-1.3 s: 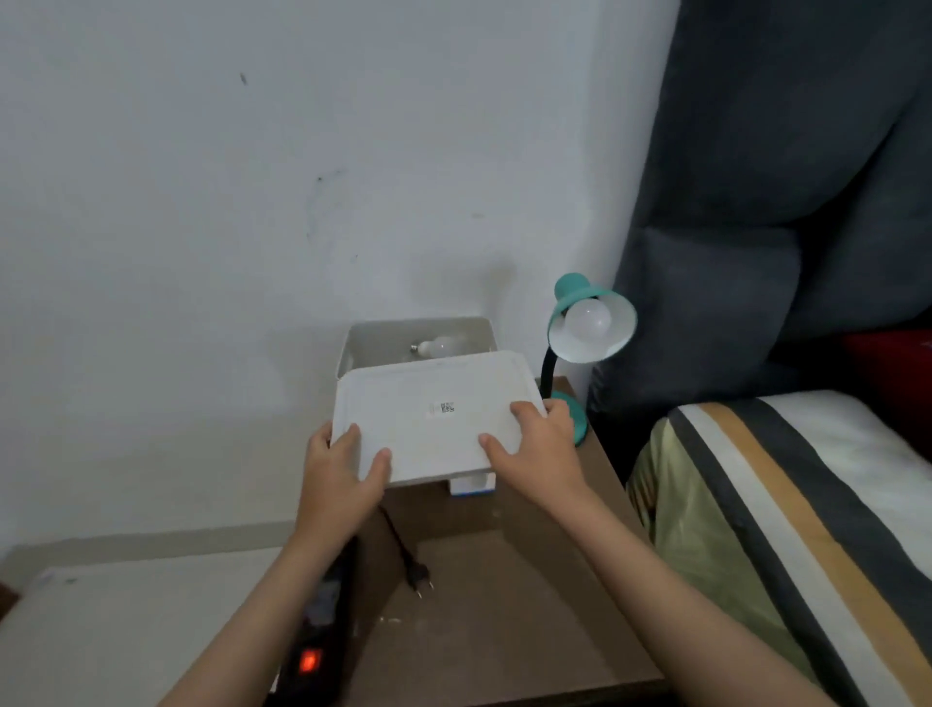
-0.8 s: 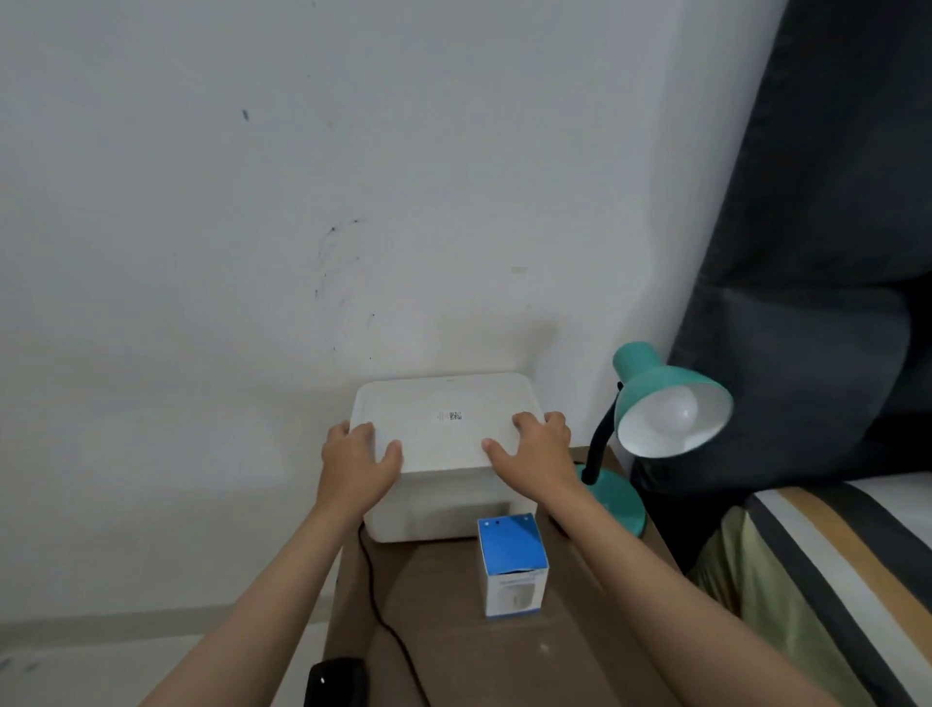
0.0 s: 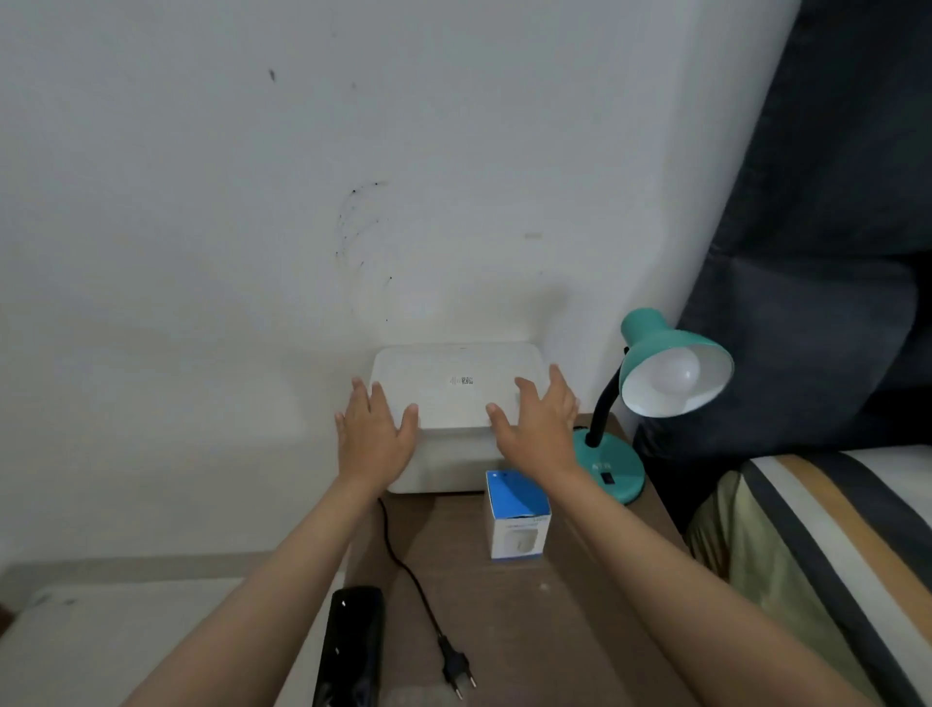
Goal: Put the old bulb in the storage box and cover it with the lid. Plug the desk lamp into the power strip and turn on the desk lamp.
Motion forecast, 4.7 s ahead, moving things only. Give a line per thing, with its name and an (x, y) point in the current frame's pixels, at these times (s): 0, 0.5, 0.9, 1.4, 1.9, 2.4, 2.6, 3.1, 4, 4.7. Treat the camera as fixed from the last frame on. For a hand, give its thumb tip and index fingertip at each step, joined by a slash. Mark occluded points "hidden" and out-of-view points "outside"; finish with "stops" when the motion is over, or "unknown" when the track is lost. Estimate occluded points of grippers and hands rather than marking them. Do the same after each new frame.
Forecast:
black lamp plug with cord: (456, 666) (455, 647) (441, 624) (363, 607) (355, 613) (354, 612) stops
left hand: (414, 404)/(374, 380) outside/(334, 645) outside/(324, 662) outside/(324, 660) outside/(325, 663) outside/(325, 659) outside/(353, 655) (611, 587)/(592, 530) (610, 527)/(581, 476) (610, 528)/(581, 478)
right hand: (492, 405)/(516, 382) (433, 656)/(444, 631) (423, 632)/(426, 619) (350, 607)/(355, 597) (348, 616)/(355, 603) (351, 621)/(356, 607) (412, 648)/(410, 645) (630, 516)/(627, 500) (619, 496)/(610, 475) (622, 500)/(612, 473)

